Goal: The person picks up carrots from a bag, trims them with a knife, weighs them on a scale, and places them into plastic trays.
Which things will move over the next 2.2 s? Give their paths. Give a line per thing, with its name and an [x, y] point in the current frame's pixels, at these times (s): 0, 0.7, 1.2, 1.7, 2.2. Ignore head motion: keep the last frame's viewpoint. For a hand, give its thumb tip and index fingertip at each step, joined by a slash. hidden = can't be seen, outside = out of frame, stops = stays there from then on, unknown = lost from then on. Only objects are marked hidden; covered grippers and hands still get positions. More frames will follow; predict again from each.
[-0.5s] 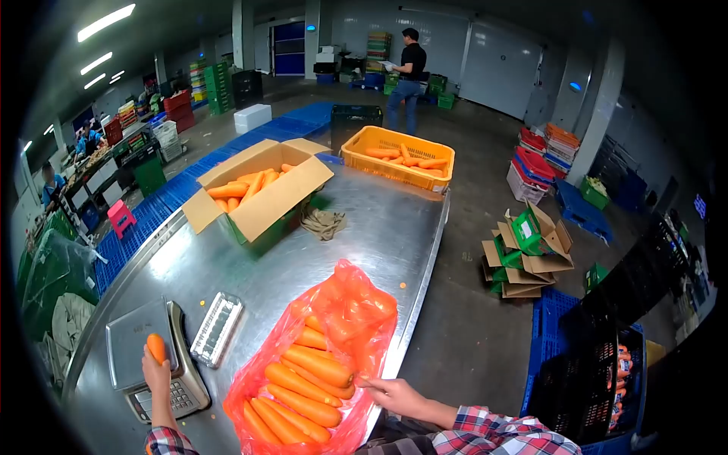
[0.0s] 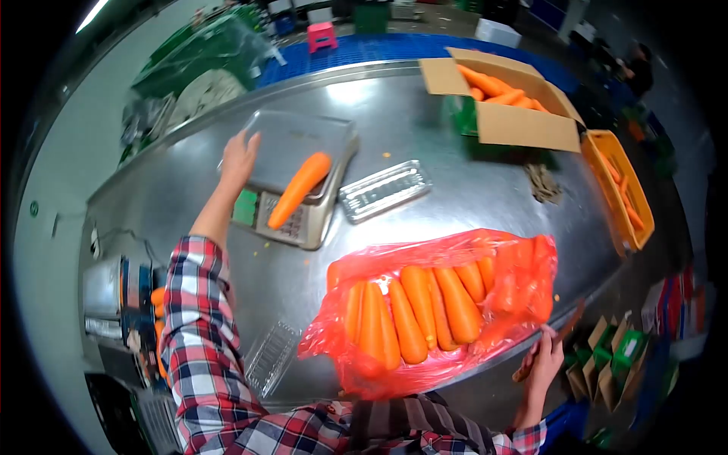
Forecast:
large orange carrot: [300, 189] [265, 286] [267, 363] stops
small knife: [551, 339] [512, 347] [492, 356] [440, 388] [466, 377]
thick orange carrot: [371, 326] [371, 326] [371, 326] [371, 326] [380, 370]
left hand: [259, 135]/[247, 131] [282, 283]/[261, 251] [336, 374]/[340, 351] [358, 380]/[356, 368] [369, 398]/[374, 350]
right hand: [547, 333]/[541, 327] [500, 343]/[493, 337] [476, 357]/[467, 350] [431, 390]/[432, 378] [453, 385]/[449, 374]

